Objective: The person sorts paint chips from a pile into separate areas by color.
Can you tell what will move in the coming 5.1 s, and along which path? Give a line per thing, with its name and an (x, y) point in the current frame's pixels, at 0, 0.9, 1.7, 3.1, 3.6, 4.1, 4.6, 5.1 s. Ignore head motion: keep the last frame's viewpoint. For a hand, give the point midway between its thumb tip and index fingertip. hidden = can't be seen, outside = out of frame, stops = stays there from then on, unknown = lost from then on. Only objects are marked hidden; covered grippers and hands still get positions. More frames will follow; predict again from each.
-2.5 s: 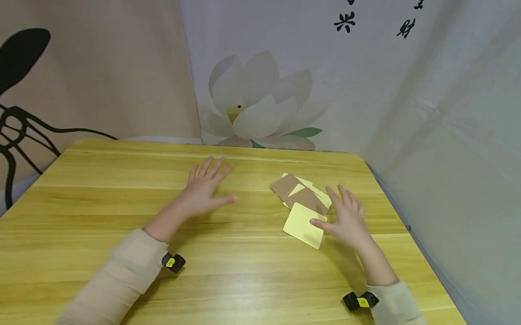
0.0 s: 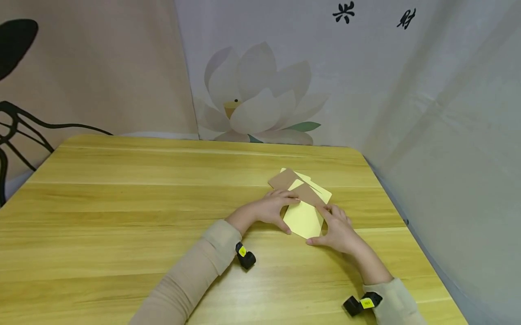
yellow paint chip: (304, 220) (303, 221) (290, 215) (235, 195) (231, 188) stops
left hand: (291, 216) (292, 216) (280, 212) (226, 194) (221, 187) (221, 186) (221, 186) (227, 185)
right hand: (306, 221) (304, 220) (291, 215) (239, 195) (235, 188) (235, 187) (236, 187) (243, 192)

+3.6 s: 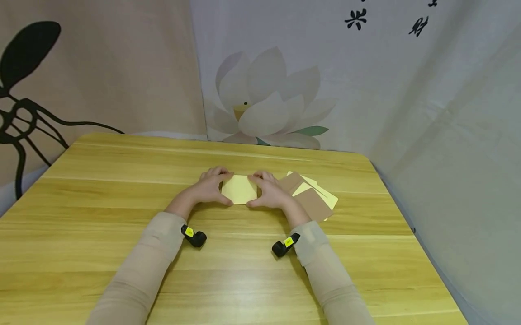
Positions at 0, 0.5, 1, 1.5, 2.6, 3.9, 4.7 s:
left hand: (229, 188) (229, 187) (229, 186) (235, 186) (262, 198) (296, 208) (298, 210)
right hand: (242, 189) (242, 188) (243, 189) (250, 193) (286, 201) (308, 205) (308, 206)

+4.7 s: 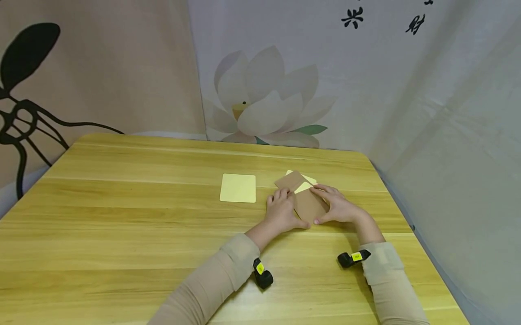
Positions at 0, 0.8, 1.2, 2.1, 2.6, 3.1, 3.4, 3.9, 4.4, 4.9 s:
brown paint chip: (309, 206) (309, 207) (308, 207) (306, 208) (298, 210) (281, 216) (271, 217) (253, 223) (238, 226) (233, 226)
left hand: (297, 209) (297, 208) (297, 209) (295, 210) (287, 210) (269, 214) (258, 217) (241, 222) (227, 225) (221, 226)
right hand: (307, 205) (305, 205) (302, 205) (301, 206) (296, 208) (282, 214) (273, 217) (256, 222) (242, 225) (237, 226)

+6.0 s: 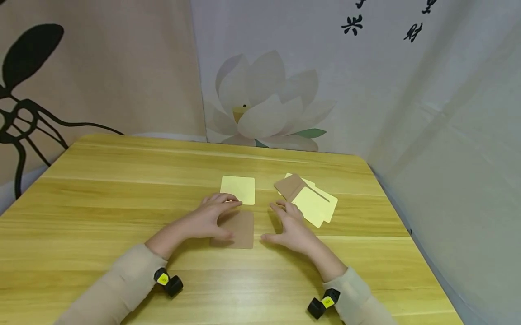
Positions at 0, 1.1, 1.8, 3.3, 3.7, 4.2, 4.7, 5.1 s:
yellow paint chip: (312, 207) (312, 207) (313, 206) (312, 206) (308, 205) (298, 202) (281, 200) (266, 196)
left hand: (234, 219) (287, 205) (301, 201) (302, 205) (300, 205) (288, 202) (272, 200) (257, 197)
right hand: (261, 219) (313, 210) (315, 210) (313, 210) (311, 209) (300, 206) (284, 202) (269, 198)

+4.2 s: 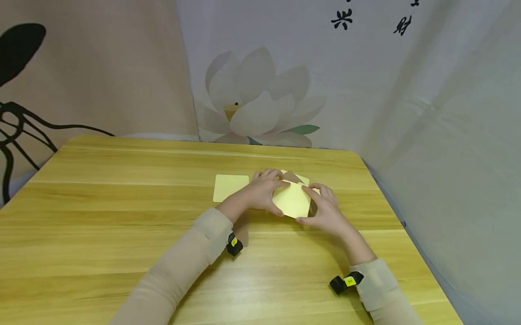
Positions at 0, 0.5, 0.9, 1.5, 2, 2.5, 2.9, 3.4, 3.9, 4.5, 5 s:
yellow paint chip: (291, 200) (274, 198) (259, 194) (242, 189) (232, 188) stops
left hand: (283, 199) (266, 198) (251, 195) (234, 189) (225, 187) (223, 188) (223, 189) (223, 187) (227, 186) (241, 193) (258, 201)
right hand: (294, 203) (278, 199) (263, 196) (246, 189) (237, 187) (235, 188) (235, 189) (235, 188) (244, 189) (262, 194) (279, 200)

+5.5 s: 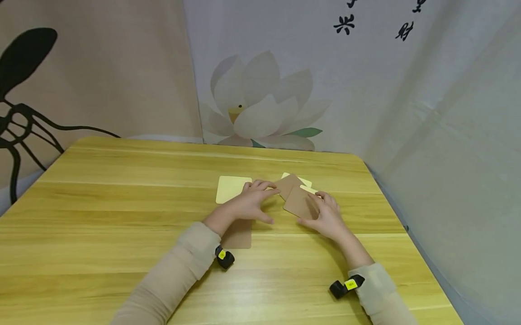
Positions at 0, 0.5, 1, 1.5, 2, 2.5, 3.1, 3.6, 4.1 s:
brown paint chip: (300, 203) (300, 203) (300, 203) (307, 202) (307, 203) (306, 202) (302, 198) (295, 199) (285, 207)
left hand: (273, 206) (284, 202) (292, 199) (293, 199) (292, 200) (294, 199) (292, 197) (283, 200) (270, 203)
right hand: (297, 206) (306, 207) (307, 207) (307, 207) (306, 207) (306, 206) (306, 203) (298, 205) (284, 206)

